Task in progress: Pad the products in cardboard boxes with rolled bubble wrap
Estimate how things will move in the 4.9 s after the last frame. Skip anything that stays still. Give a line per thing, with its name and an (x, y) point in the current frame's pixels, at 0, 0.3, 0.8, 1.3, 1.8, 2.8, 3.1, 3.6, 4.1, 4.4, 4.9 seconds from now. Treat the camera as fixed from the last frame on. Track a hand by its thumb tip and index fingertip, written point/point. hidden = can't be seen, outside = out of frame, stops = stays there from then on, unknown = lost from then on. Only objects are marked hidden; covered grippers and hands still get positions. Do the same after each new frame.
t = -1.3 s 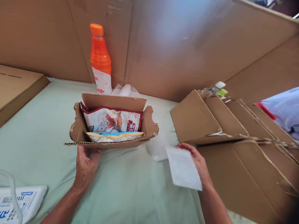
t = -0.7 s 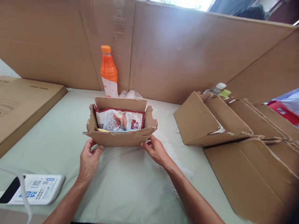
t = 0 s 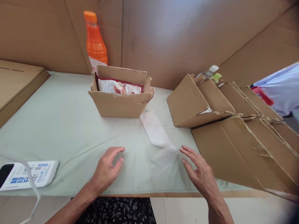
open cardboard box with snack bags: (121, 96) (121, 96) (121, 96) (121, 96) (121, 96) (121, 96) (121, 96) (121, 96) (118, 108) (119, 116) (112, 111)
long bubble wrap strip: (159, 140) (160, 150) (130, 175) (139, 155) (133, 150) (131, 150) (124, 161) (142, 153) (122, 127) (109, 112) (115, 112)
left hand: (121, 157)/(124, 149) (155, 165)/(157, 147) (120, 189)/(123, 175) (128, 155)/(129, 154) (121, 172)/(131, 162) (120, 158)/(117, 143) (123, 163)/(118, 144) (114, 112)/(120, 97) (100, 127)/(111, 125) (96, 139)/(108, 138) (91, 136)/(68, 118)
right hand: (183, 158)/(178, 149) (172, 164)/(164, 156) (140, 152)/(133, 148) (152, 180)/(149, 169) (140, 170)/(133, 166) (136, 163)/(133, 156) (132, 168)/(131, 158) (145, 155)/(144, 157) unknown

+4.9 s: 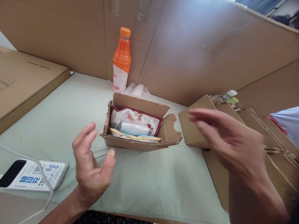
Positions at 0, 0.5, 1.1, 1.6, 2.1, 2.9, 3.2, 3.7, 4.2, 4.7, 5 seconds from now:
open cardboard box with snack bags: (139, 126) (137, 125) (258, 220) (253, 199) (212, 164) (212, 164) (212, 164) (231, 183) (230, 185) (220, 187) (249, 215)
left hand: (112, 148)/(100, 130) (119, 138)/(113, 132) (193, 178)/(196, 161) (194, 189)/(195, 166) (131, 136)/(135, 130) (129, 142)/(134, 140) (129, 140)/(133, 140) (129, 141)/(134, 139) (130, 153)/(136, 146) (152, 173)/(155, 153) (199, 211)/(194, 173)
right hand: (193, 125)/(185, 117) (152, 144)/(153, 136) outside outside/(219, 217) (151, 186)/(151, 175) (129, 95)/(131, 91) (139, 116)/(138, 111) (234, 174)/(246, 182) (220, 175)/(225, 182) (221, 194)/(221, 201) outside

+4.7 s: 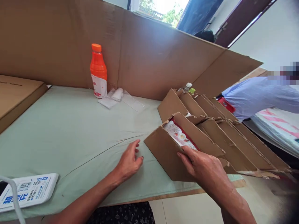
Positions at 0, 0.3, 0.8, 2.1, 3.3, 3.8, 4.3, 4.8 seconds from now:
open cardboard box with snack bags: (182, 148) (205, 163) (206, 152) (204, 151) stops
long bubble wrap strip: hidden hidden hidden (146, 145) hidden (120, 109) stops
left hand: (140, 158)/(140, 142) (179, 176)/(172, 150) (184, 165)/(183, 145) (156, 143)/(150, 140) (126, 108)/(123, 96) (137, 134)/(138, 130) stops
right hand: (182, 151)/(186, 158) (208, 165)/(209, 173) unknown

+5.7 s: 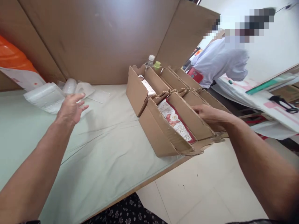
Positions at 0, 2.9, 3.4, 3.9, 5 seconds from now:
small bubble wrap roll: hidden (108, 122) (108, 122) (93, 111) (56, 89)
left hand: (87, 90)/(79, 91) (109, 126)/(102, 114) (108, 126)/(102, 114) (91, 113)/(80, 100) (79, 115)/(71, 106)

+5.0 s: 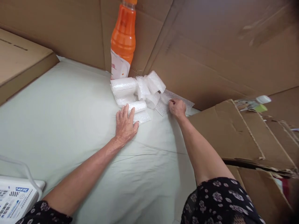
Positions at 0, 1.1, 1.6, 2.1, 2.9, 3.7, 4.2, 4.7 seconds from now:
open cardboard box with snack bags: (262, 196) (262, 196) (262, 196) (262, 196) outside (133, 176) (98, 120) (101, 117)
long bubble wrap strip: (139, 109) (139, 109) (139, 109) (139, 109) (139, 109) (139, 109) (139, 109) (155, 112)
flat bubble wrap sheet: (178, 101) (140, 73) stops
left hand: (136, 121)/(134, 108) (131, 119)/(123, 102) (131, 119)/(126, 103) (131, 120)/(127, 106) (128, 161)/(128, 141) (91, 183)/(86, 161) (79, 142)/(62, 130) (84, 139)/(70, 129)
right hand: (169, 101)/(167, 101) (142, 93)/(140, 94) (132, 88)/(135, 84) (156, 142)/(152, 137) outside (152, 210)/(152, 188) (135, 148)/(132, 132) (159, 117)/(154, 113)

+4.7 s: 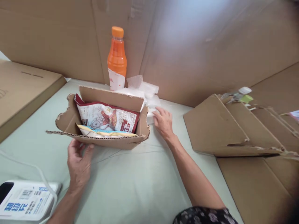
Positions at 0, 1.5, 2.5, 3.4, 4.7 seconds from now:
open cardboard box with snack bags: (105, 123) (103, 131) stops
long bubble wrap strip: (151, 114) (141, 199) (153, 171) (151, 177) (141, 203)
left hand: (92, 143)/(79, 136) (127, 213)/(129, 208) (136, 178)/(139, 181) (134, 189)/(139, 178) (138, 199)/(135, 182)
right hand: (155, 118)/(151, 115) (152, 172)/(148, 169) (181, 194)/(178, 182) (156, 211)/(154, 201) (153, 203)/(150, 184)

